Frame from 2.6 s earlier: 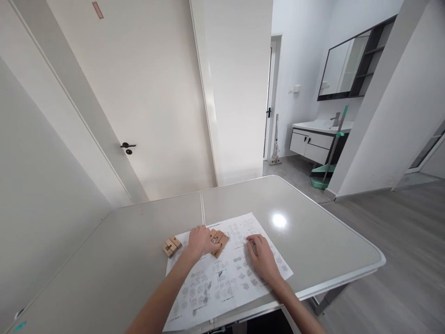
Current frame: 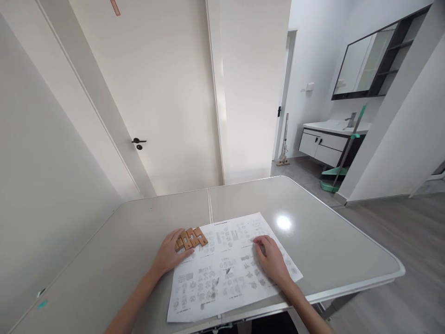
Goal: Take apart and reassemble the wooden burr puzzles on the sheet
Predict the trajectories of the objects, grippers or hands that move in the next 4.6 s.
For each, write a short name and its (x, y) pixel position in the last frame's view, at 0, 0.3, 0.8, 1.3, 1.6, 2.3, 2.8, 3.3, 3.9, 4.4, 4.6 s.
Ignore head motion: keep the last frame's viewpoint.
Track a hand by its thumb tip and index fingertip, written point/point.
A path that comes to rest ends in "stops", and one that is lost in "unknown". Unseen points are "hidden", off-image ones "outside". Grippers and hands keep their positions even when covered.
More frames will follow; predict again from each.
light notched wooden block: hidden hidden hidden hidden (173, 249) (168, 247) (224, 255) (237, 254) (227, 240) (226, 222) (231, 213)
light notched wooden block: (186, 240) (186, 240) (184, 241) (183, 242) (182, 242) (178, 242) (233, 252) (246, 252) (243, 234) (221, 223) (223, 217)
light notched wooden block: (181, 242) (181, 242) (179, 244) (178, 245) (177, 245) (172, 245) (230, 253) (243, 255) stops
left hand: (191, 248)/(186, 230) (192, 245)/(188, 230) (205, 248)/(201, 227) (202, 242)/(199, 225) (186, 251)/(180, 230) (179, 249)/(174, 234) (239, 269)/(233, 239) (249, 277)/(244, 244) (234, 254)/(230, 234) (233, 235)/(229, 219) (230, 234)/(228, 218)
right hand: (259, 245)/(253, 243) (259, 245)/(254, 243) (259, 245)/(254, 244) (259, 246)/(254, 244) (259, 245)/(254, 245) (259, 245)/(254, 244) (259, 244)/(254, 243) (254, 265)/(251, 257) (250, 247)/(249, 242) (228, 230)/(226, 231) (230, 225)/(228, 224)

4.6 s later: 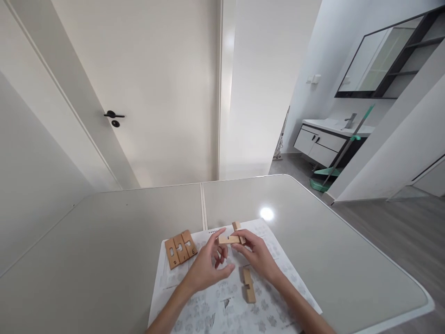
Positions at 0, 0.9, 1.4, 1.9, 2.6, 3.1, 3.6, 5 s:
light notched wooden block: (237, 229) (225, 236) (224, 243) (226, 249) (226, 245) (228, 255) stops
light notched wooden block: (229, 239) (241, 229) (236, 237) (236, 236) (227, 251) (228, 248) stops
left hand: (234, 258)/(229, 230) (228, 243)/(227, 236) (236, 254)/(231, 235) (239, 259)/(227, 234) (241, 266)/(229, 241) (243, 270)/(232, 242) (242, 268)/(233, 241) (240, 267)/(229, 239)
right hand: (234, 244)/(230, 240) (247, 233)/(242, 223) (245, 247)/(234, 229) (245, 244)/(236, 234) (234, 253)/(230, 247) (235, 249)/(234, 246) (236, 248)/(234, 246) (247, 275)/(246, 276)

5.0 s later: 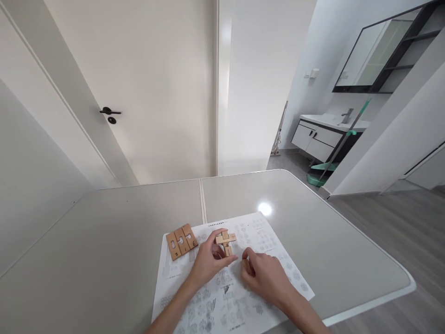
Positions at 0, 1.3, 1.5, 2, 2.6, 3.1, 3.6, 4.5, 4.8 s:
light notched wooden block: (227, 244) (232, 246) (232, 247) (231, 244) (233, 257) (235, 259) (256, 223) (256, 220) (256, 220)
light notched wooden block: (226, 238) (228, 249) (227, 249) (224, 246) (229, 249) (232, 257) (256, 223) (256, 220) (256, 220)
light notched wooden block: (248, 266) (236, 250) (235, 250) (232, 247) (234, 251) (238, 258) (256, 223) (256, 220) (256, 220)
flat brown slotted wooden piece: (173, 245) (173, 245) (173, 245) (173, 245) (173, 245) (173, 245) (173, 245) (173, 245) (185, 253)
left hand: (239, 256)/(228, 231) (233, 262)/(234, 239) (232, 260)/(234, 239) (233, 258)/(232, 237) (245, 271)/(239, 240) (245, 275)/(242, 246) (233, 255)/(223, 224) (223, 250)/(227, 245) (196, 251)/(188, 227)
right hand: (245, 264)/(244, 265) (235, 254)/(237, 253) (235, 254)/(237, 253) (233, 253)/(233, 250) (241, 248)/(236, 252) (242, 249)/(242, 265) (261, 224)/(262, 228) (264, 267)/(263, 267) (263, 269)/(261, 269)

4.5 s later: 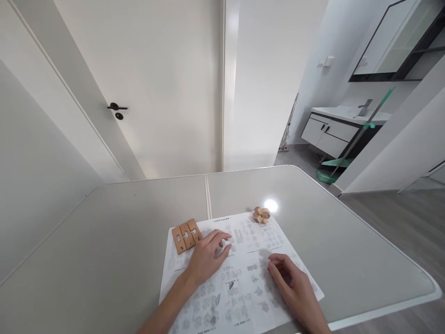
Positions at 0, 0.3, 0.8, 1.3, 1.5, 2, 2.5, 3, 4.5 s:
flat brown slotted wooden piece: (179, 239) (190, 248) (213, 264) (243, 286) (257, 296) (243, 289) (236, 272) (228, 246) (242, 247)
flat brown slotted wooden piece: (187, 236) (189, 237) (191, 238) (249, 276) (260, 292) stops
flat brown slotted wooden piece: (195, 231) (196, 232) (197, 233) (257, 273) (268, 290) (266, 286) (268, 278) (262, 262) (265, 264)
left hand: (227, 245)/(231, 240) (200, 245)/(193, 221) (200, 242)/(194, 222) (261, 296)/(256, 254) (274, 314)/(269, 266) (245, 307)/(249, 277) (230, 276)/(242, 266) (225, 247)/(228, 245) (236, 255)/(235, 233)
right hand: (270, 264)/(268, 263) (269, 265)/(267, 265) (272, 266)/(268, 265) (274, 265)/(269, 265) (275, 268)/(269, 266) (266, 298)/(263, 290) (276, 291)/(271, 283) (269, 267)/(269, 277) (264, 268)/(254, 275)

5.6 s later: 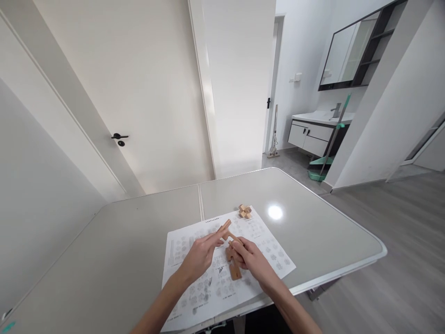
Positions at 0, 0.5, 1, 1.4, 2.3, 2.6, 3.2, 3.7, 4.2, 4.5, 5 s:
flat brown slotted wooden piece: (223, 229) (224, 228) (224, 232) (226, 234) (234, 235) (231, 238) (213, 231) (217, 235) (226, 240) stops
flat brown slotted wooden piece: (233, 263) (233, 263) (233, 263) (233, 263) (233, 263) (233, 263) (233, 263) (245, 246) (237, 230) (233, 240) (232, 241)
flat brown slotted wooden piece: (234, 238) (232, 237) (232, 239) (228, 236) (238, 236) (236, 240) (220, 235) (223, 243) (230, 251) (232, 253) (231, 249)
left hand: (216, 241)/(227, 226) (219, 238)/(224, 222) (222, 240)/(226, 225) (226, 242)/(232, 226) (223, 239)/(227, 222) (230, 232)/(238, 233) (210, 221)/(216, 229) (215, 225)/(220, 232) (223, 230)/(227, 240) (226, 232)/(228, 240) (223, 227)/(226, 233)
right hand: (229, 240)/(231, 253) (229, 238)/(229, 251) (229, 241)/(232, 253) (230, 240)/(231, 253) (244, 238)/(245, 249) (242, 240)/(247, 249) (232, 278)/(229, 248) (240, 258)/(243, 232) (232, 233)/(234, 224) (225, 246)/(232, 230) (222, 252)/(226, 236)

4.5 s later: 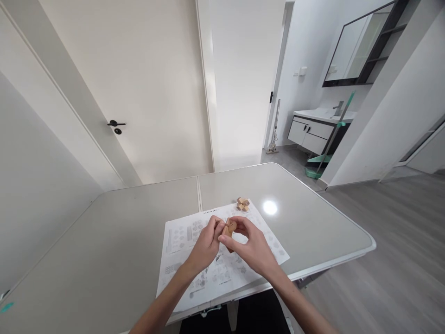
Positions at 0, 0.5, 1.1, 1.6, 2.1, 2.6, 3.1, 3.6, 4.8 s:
flat brown slotted wooden piece: (225, 232) (224, 232) (230, 232) (254, 218) stops
flat brown slotted wooden piece: (230, 229) (229, 230) (231, 233) (254, 218) stops
flat brown slotted wooden piece: (229, 242) (228, 238) (231, 234) (253, 218) stops
left hand: (223, 222)/(225, 230) (221, 217)/(224, 223) (217, 220)/(221, 225) (177, 239)/(178, 241) (167, 253)/(168, 254) (170, 257)/(170, 252) (171, 256)/(170, 252) (171, 255)/(169, 251) (170, 254)/(166, 249)
right hand: (222, 235)/(229, 220) (219, 241)/(223, 226) (224, 242)/(229, 225) (247, 222)/(255, 214) (262, 234)/(263, 237) (259, 235)/(260, 241) (261, 234)/(261, 230) (261, 233)/(261, 231) (244, 203)/(245, 198)

